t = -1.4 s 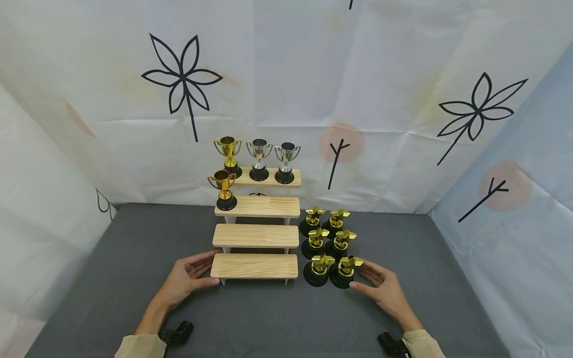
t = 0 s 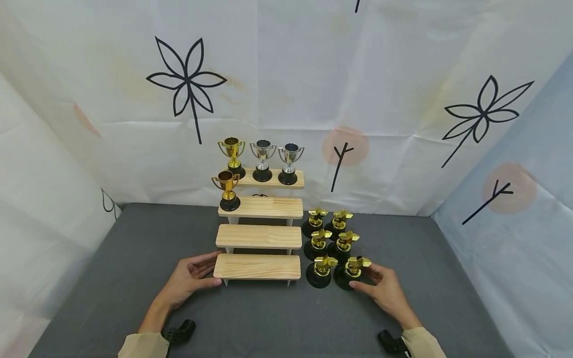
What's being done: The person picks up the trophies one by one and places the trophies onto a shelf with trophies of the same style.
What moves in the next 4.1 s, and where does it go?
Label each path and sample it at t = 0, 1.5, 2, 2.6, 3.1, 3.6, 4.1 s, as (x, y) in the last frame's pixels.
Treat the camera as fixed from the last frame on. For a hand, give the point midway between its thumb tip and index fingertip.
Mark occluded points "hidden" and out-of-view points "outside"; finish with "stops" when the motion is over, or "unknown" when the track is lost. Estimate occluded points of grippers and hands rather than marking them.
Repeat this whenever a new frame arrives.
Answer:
gold star trophy with black base: (352, 271) (345, 234) (324, 222) (293, 210) (272, 202) (261, 199) (260, 199)
right hand: (351, 273) (345, 238) (323, 225) (291, 213) (270, 205) (261, 200) (258, 199)

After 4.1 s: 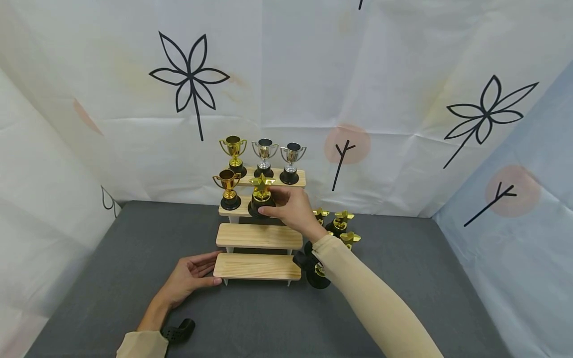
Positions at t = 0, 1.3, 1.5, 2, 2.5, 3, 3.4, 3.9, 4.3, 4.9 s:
right hand: (259, 198) (270, 198) (273, 199) (287, 204) (304, 219) (320, 234) (332, 245) (339, 256) (339, 262) (331, 271)

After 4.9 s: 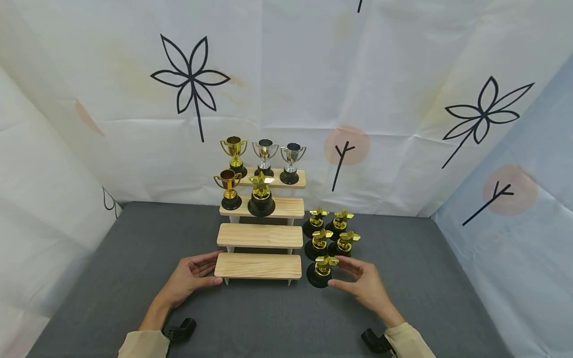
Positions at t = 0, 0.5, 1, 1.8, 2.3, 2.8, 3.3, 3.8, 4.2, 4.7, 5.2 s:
gold star trophy with black base: (321, 271) (322, 270) (323, 270) (323, 270) (323, 266) (324, 258) (322, 248) (315, 229) (309, 216) (303, 208) (297, 204)
right hand: (331, 270) (326, 272) (323, 273) (322, 273) (321, 270) (321, 264) (320, 253) (314, 235) (309, 220) (302, 211) (297, 206)

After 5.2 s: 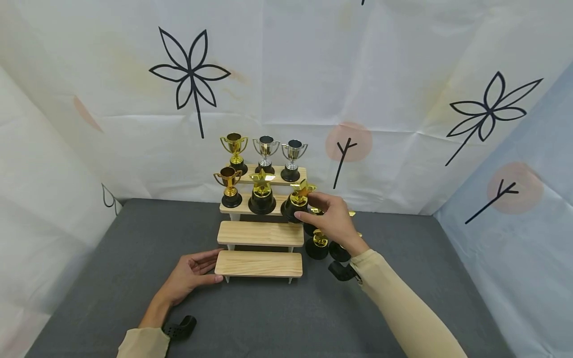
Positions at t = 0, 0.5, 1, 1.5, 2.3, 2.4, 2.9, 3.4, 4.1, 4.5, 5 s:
right hand: (298, 205) (295, 200) (295, 199) (294, 198) (293, 198) (294, 198) (307, 203) (324, 210) (346, 217) (352, 225) (353, 237)

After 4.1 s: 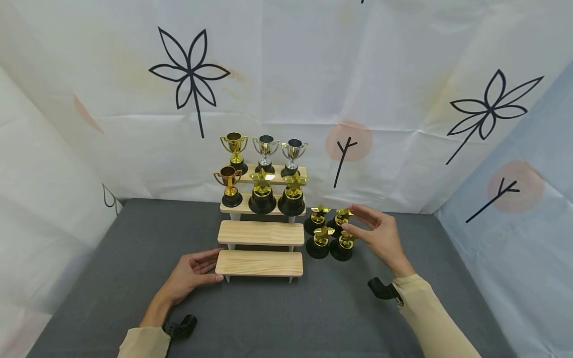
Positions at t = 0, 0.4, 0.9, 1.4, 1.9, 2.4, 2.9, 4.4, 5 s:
gold star trophy with black base: (345, 244) (345, 244) (345, 244) (346, 243) (346, 243) (349, 244) (355, 242) (321, 238) (289, 239)
right hand: (346, 216) (353, 224) (354, 236) (347, 245) (346, 246) (349, 247) (354, 245) (319, 241) (287, 243)

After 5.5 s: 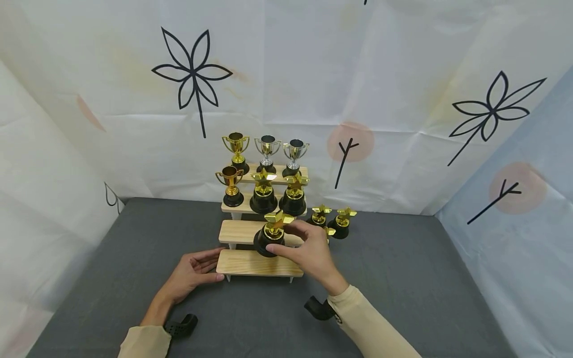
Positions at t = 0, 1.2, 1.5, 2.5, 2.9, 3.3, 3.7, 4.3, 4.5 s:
gold star trophy with black base: (272, 234) (248, 229) (243, 227) (233, 226) stops
right hand: (269, 238) (244, 229) (239, 228) (229, 226) (230, 225) (230, 226) (240, 230) (258, 235) (264, 235)

